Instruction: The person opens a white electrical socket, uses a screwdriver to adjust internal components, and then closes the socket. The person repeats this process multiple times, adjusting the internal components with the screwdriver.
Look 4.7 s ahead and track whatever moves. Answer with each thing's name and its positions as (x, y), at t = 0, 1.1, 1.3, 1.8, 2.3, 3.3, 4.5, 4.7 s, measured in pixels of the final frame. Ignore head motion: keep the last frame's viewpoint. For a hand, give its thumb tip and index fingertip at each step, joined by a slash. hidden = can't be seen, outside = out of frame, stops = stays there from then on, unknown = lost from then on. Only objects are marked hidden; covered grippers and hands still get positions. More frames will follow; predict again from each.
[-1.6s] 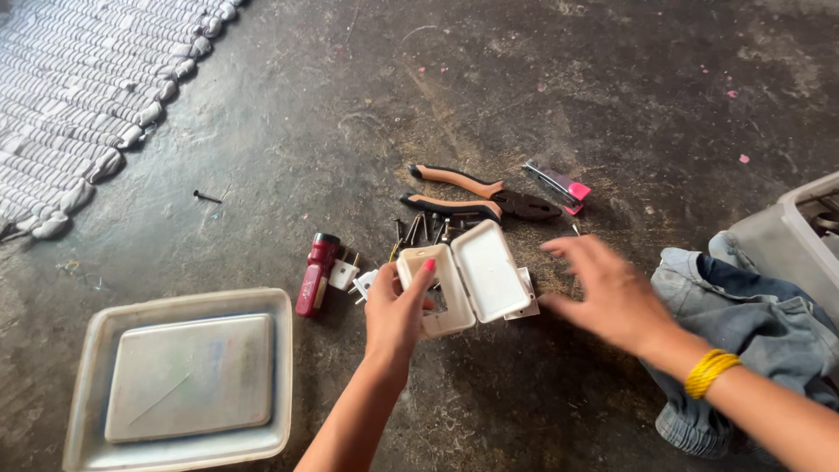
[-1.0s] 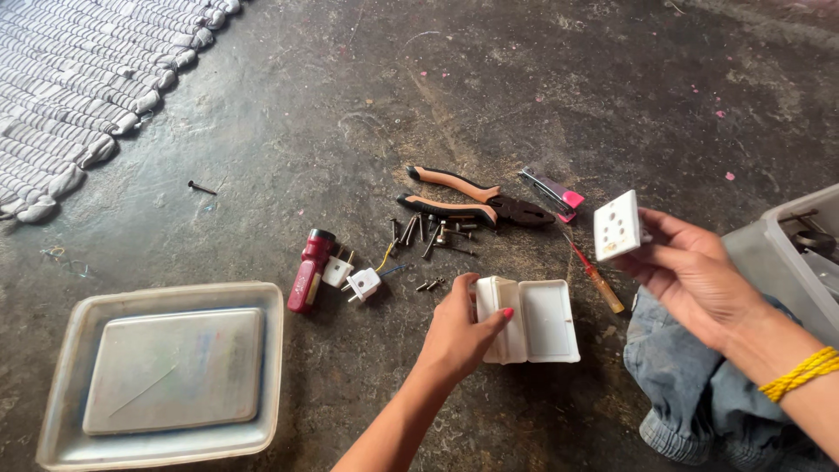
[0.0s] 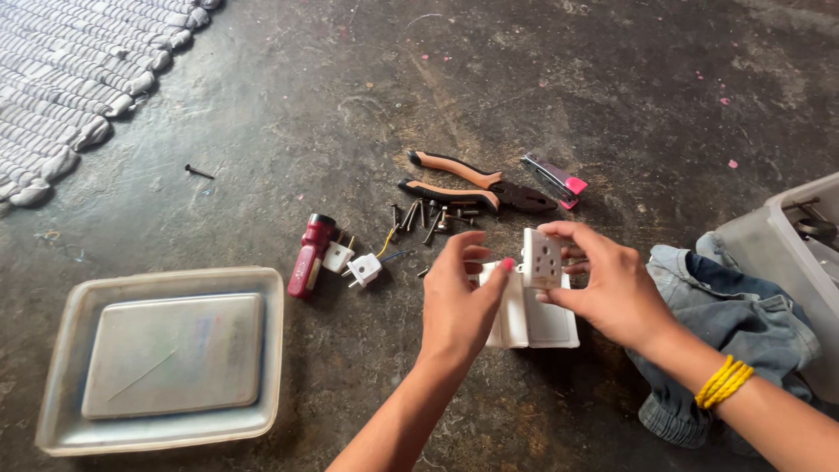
white hinged socket box: (527, 319) (518, 287) (517, 280) (498, 268) (563, 266) (528, 241) (542, 247) (467, 207)
white five-pin socket insert: (543, 258) (531, 262) (567, 232) (528, 253) (598, 249) (535, 244) (550, 247) (474, 172)
left hand: (508, 264)/(481, 237) (503, 289)/(494, 261) (491, 290)/(479, 260) (492, 280)/(472, 250) (560, 333)/(519, 210) (545, 295)/(493, 191) (557, 312)/(537, 211) (469, 207)/(437, 178)
right hand: (541, 296)/(542, 230) (544, 288)/(540, 228) (559, 269)/(543, 223) (548, 263)/(528, 238) (595, 253)/(560, 249) (569, 273)/(568, 231) (574, 230)/(547, 231) (562, 225)/(536, 231)

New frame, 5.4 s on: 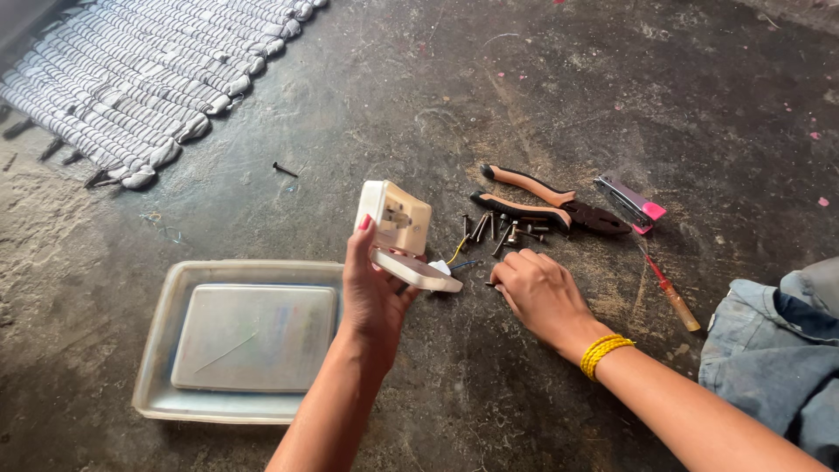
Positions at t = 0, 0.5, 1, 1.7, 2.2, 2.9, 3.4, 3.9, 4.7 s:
white hinged socket box: (399, 236) (533, 278) (646, 394) (588, 336) (571, 344) (584, 317) (584, 317) (587, 319) (593, 316)
white five-pin socket insert: (396, 216) (542, 251) (653, 389) (605, 340) (603, 338) (604, 324) stops
small metal screw: hidden hidden hidden (618, 283) (621, 291) hidden hidden (593, 300) hidden
left hand: (369, 226)/(395, 232) (548, 285)/(518, 233) (655, 449)/(634, 357) (594, 394)/(599, 305) (516, 419)/(501, 326) (582, 367)/(593, 302) (593, 365)/(592, 299) (587, 334)/(588, 300) (587, 335)/(588, 297)
right hand: (501, 286)/(503, 280) (561, 307)/(573, 289) (644, 285)/(647, 282) (619, 287)/(623, 283) (626, 297)/(631, 291) (618, 308)/(628, 301) (615, 303)/(622, 296) (600, 295)/(611, 296) (593, 295)/(608, 295)

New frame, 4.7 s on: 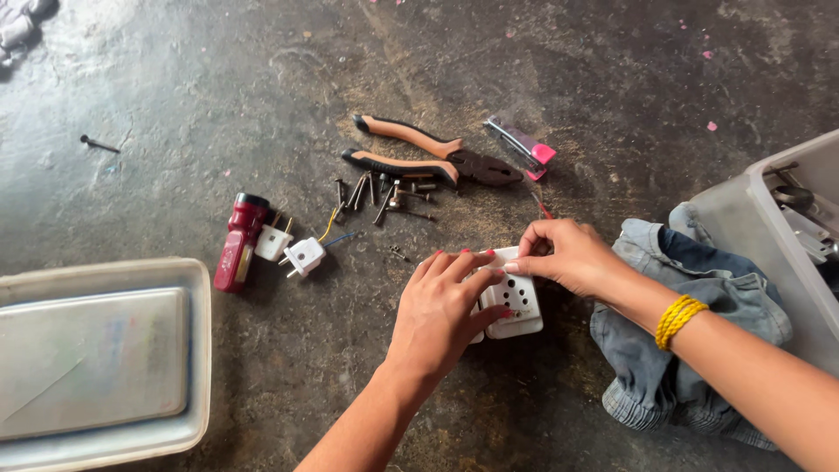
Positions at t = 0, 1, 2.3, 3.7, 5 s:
white hinged socket box: (505, 294) (507, 291) (503, 290) (515, 317) (507, 291)
red and amber screwdriver: (544, 211) (534, 256) (523, 271) hidden (536, 250)
left hand: (500, 315)/(498, 275) (507, 325)/(500, 271) (505, 324)/(498, 272) (504, 345)/(497, 292) (506, 344)/(519, 273)
right hand: (508, 265)/(523, 261) (548, 260)/(552, 243) (546, 280)/(539, 255) (429, 249)/(435, 241) (557, 307)/(553, 305)

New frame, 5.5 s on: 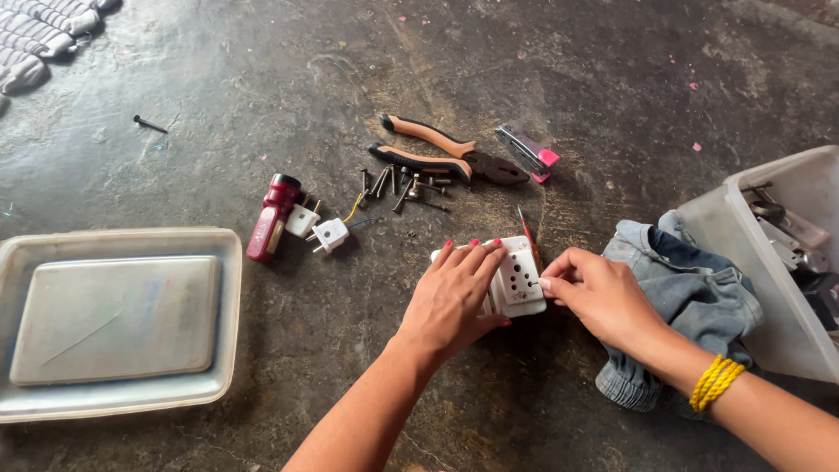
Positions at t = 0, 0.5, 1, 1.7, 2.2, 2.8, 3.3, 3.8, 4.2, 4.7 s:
white hinged socket box: (503, 278) (498, 272) (502, 271) (499, 272) (500, 272) (500, 267) (501, 268) (500, 273) (506, 247) (486, 277)
small metal screw: hidden (533, 287) (530, 292) (517, 293) hidden hidden hidden hidden hidden hidden
left hand: (504, 327)/(501, 247) (499, 323)/(524, 273) (500, 321)/(515, 272) (500, 321)/(515, 271) (502, 318)/(517, 271) (501, 316)/(516, 269) (504, 318)/(514, 270) (507, 323)/(511, 263) (508, 318)/(513, 272) (513, 309)/(526, 284)
right hand: (546, 281)/(549, 280) (542, 286)/(546, 287) (537, 288)/(542, 286) (530, 296)/(531, 288) (527, 291)/(533, 291) (522, 292)/(540, 284) (541, 259)/(544, 252) (513, 225)/(512, 214) (402, 226)/(397, 218) (413, 223)/(411, 220)

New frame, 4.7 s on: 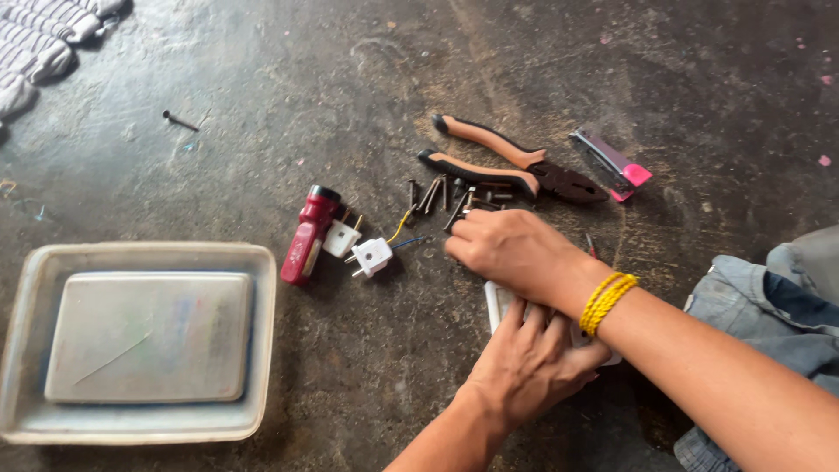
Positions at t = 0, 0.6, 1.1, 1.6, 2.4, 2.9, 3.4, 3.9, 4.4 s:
white hinged socket box: (557, 323) (536, 322) (676, 333) (565, 322) (566, 324) (564, 304) (565, 311) (550, 325) (550, 330)
white five-pin socket insert: hidden hidden (652, 351) (529, 324) (526, 325) (523, 310) (524, 317) (530, 313) (524, 318)
left hand: (589, 366)/(609, 339) (587, 371)/(619, 300) (662, 398)/(672, 248) (523, 373)/(508, 267) (528, 376)/(517, 264) (531, 361)/(508, 258) (534, 378)/(508, 262) (519, 364)/(498, 277) (532, 385)/(514, 262)
right hand: (476, 257)/(474, 253) (544, 226)/(552, 219) (686, 239)/(679, 258) (607, 266)/(613, 269) (633, 269)/(639, 271) (614, 279)/(620, 270) (630, 242)/(631, 236) (532, 292)/(530, 275) (530, 292)/(535, 278)

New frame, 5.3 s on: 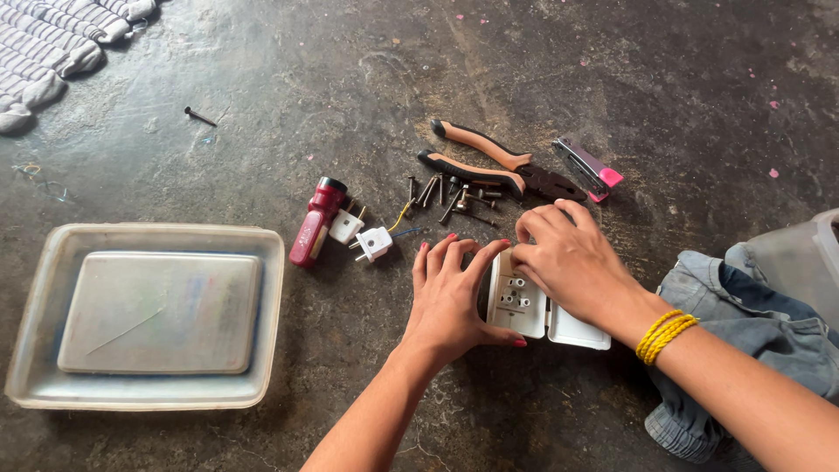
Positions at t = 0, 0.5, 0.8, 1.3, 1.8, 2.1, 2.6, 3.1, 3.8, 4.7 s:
right hand: (520, 271)/(519, 258) (547, 274)/(524, 260) (543, 272)/(521, 258) (550, 269)/(540, 268) (549, 273)/(539, 272) (549, 273)/(538, 272) (539, 280)/(522, 269) (544, 278)/(523, 266) (541, 271)/(524, 254) (552, 283)/(527, 259)

